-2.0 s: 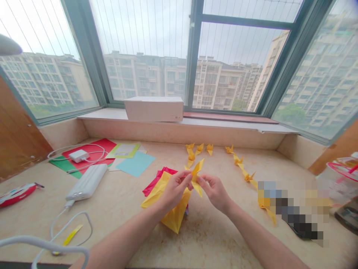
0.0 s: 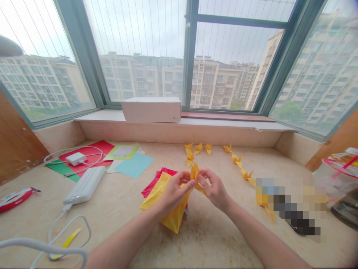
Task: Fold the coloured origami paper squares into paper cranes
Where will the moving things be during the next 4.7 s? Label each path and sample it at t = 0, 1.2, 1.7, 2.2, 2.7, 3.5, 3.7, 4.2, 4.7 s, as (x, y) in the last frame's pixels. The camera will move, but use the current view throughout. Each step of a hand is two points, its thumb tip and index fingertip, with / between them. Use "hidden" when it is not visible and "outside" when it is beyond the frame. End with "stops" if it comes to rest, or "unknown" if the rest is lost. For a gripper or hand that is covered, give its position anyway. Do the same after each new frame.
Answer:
yellow origami paper (crane / creased sheet): (195, 176) (189, 171) (186, 168) (192, 171) (193, 168) (191, 174) stops
left hand: (196, 182)/(195, 179) (191, 174)/(190, 173) (188, 173)/(186, 170) (191, 177)/(187, 175) (192, 177)/(190, 173) (193, 178)/(191, 175) (192, 177)/(189, 175) (190, 174)/(189, 178) (191, 177)/(191, 175)
right hand: (198, 177)/(195, 175) (195, 179)/(194, 178) (194, 183)/(188, 178) (191, 182)/(193, 181) (197, 175)/(196, 173) (196, 180)/(195, 173) (196, 180)/(194, 172) (194, 180)/(191, 173) (197, 177)/(191, 173)

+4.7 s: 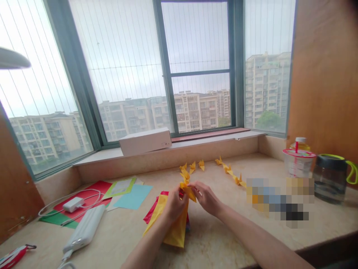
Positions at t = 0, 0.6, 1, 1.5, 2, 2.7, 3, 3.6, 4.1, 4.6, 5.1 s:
yellow origami paper (crane / creased sheet): (187, 190) (188, 189) (187, 185) (189, 184) (188, 182) (193, 189) (192, 186) (193, 195) (191, 191) (194, 193) (195, 191)
left hand: (189, 192)/(189, 190) (185, 188)/(187, 189) (184, 185)/(183, 185) (187, 186)/(185, 186) (186, 187)/(187, 190) (190, 189)/(189, 183) (188, 188)/(191, 189) (188, 193)/(193, 190) (188, 188)/(190, 188) (191, 193)/(192, 192) (190, 195)/(193, 189)
right hand: (193, 189)/(188, 188) (193, 193)/(188, 192) (193, 192)/(189, 191) (193, 193)/(188, 193) (193, 193)/(191, 185) (200, 183)/(200, 185) (202, 184)/(199, 183) (198, 192)/(197, 193) (199, 189)/(200, 187) (199, 189)/(202, 188) (199, 184)/(200, 181)

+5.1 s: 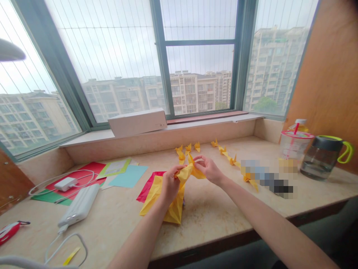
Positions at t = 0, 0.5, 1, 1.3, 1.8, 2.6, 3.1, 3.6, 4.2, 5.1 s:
yellow origami paper (crane / creased sheet): (189, 171) (189, 175) (185, 172) (188, 170) (187, 174) (182, 171) (185, 171) (181, 168) (170, 200) (172, 194)
left hand: (183, 175)/(187, 169) (183, 176)/(189, 172) (182, 171)/(182, 171) (184, 174)/(183, 170) (180, 176)/(183, 173) (174, 163)/(176, 164) (175, 165)/(172, 165) (166, 163)/(160, 163) (160, 198)/(164, 188) (168, 187)/(169, 180)
right hand: (193, 164)/(194, 162) (194, 168)/(192, 153) (193, 171)/(194, 152) (197, 166)/(197, 152) (192, 167)/(195, 153) (192, 169)/(192, 156) (194, 164)/(192, 164) (195, 160)/(193, 154) (188, 179)/(182, 177) (181, 189)/(176, 186)

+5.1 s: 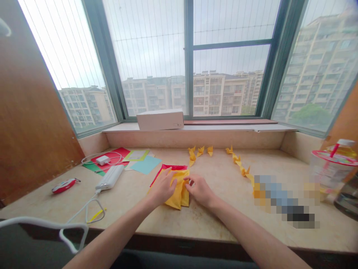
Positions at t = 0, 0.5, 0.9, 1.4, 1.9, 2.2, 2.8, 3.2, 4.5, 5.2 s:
yellow origami paper (crane / creased sheet): (178, 187) (170, 181) (172, 179) (174, 180) (172, 180) (173, 179) (179, 162) (180, 167) (182, 176) (179, 176)
stack of creased coloured paper squares: (172, 191) (168, 189) (167, 186) (170, 187) (166, 187) (171, 186) (177, 164) (180, 165) (181, 177) (177, 180)
right hand: (186, 185)/(182, 181) (180, 177)/(177, 175) (180, 177)/(179, 180) (184, 171)/(185, 170) (180, 174)/(178, 172) (184, 180)/(182, 167) (192, 164)/(196, 152) (189, 163)/(193, 155) (190, 162)/(190, 162) (186, 175)/(185, 172)

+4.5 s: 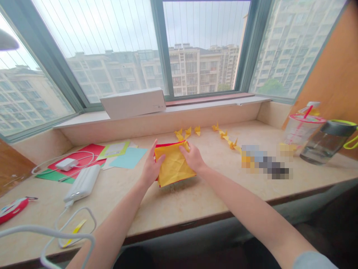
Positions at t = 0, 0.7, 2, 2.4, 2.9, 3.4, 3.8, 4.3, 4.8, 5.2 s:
yellow origami paper (crane / creased sheet): (175, 164) (172, 164) (155, 163) stops
stack of creased coloured paper squares: (174, 164) (169, 168) (163, 168) stops
yellow paper crane: (247, 160) (247, 160) (230, 151) (177, 153) (179, 154) (178, 148) (181, 152) (182, 153) (185, 150) (184, 150)
left hand: (166, 155)/(157, 142) (172, 166)/(176, 162) (177, 153)/(180, 152) (181, 157)/(181, 150) (178, 154)/(181, 152) (173, 150)/(174, 150) (181, 156)/(181, 155) (184, 159)/(183, 160) (181, 156)/(181, 157) (179, 155)/(177, 152)
right hand: (180, 147)/(180, 146) (177, 161)/(175, 159) (236, 150)/(235, 148) (184, 150)/(181, 144) (189, 152)/(189, 152) (192, 147)/(193, 148) (187, 154)/(186, 150) (186, 156)/(185, 156) (189, 151)/(187, 150) (189, 151)/(187, 150)

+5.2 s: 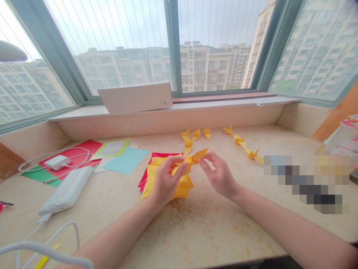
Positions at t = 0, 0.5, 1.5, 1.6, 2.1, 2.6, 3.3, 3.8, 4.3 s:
yellow paper crane: (194, 158) (192, 158) (196, 160) (196, 160) (189, 154) (191, 152) (186, 154) (183, 161) (186, 159)
left hand: (187, 165)/(185, 161) (186, 166)/(186, 161) (186, 168)/(190, 164) (186, 169)/(191, 166) (182, 164)/(185, 161) (186, 166)/(190, 165) (190, 167)/(184, 161) (188, 165)/(188, 168) (183, 168)/(187, 170)
right hand: (200, 160)/(198, 159) (201, 167)/(198, 168) (205, 151)/(205, 150) (206, 150)/(205, 150) (192, 165)/(195, 163) (195, 162)/(192, 160) (192, 168)/(193, 161) (193, 171)/(188, 162) (196, 166)/(190, 156)

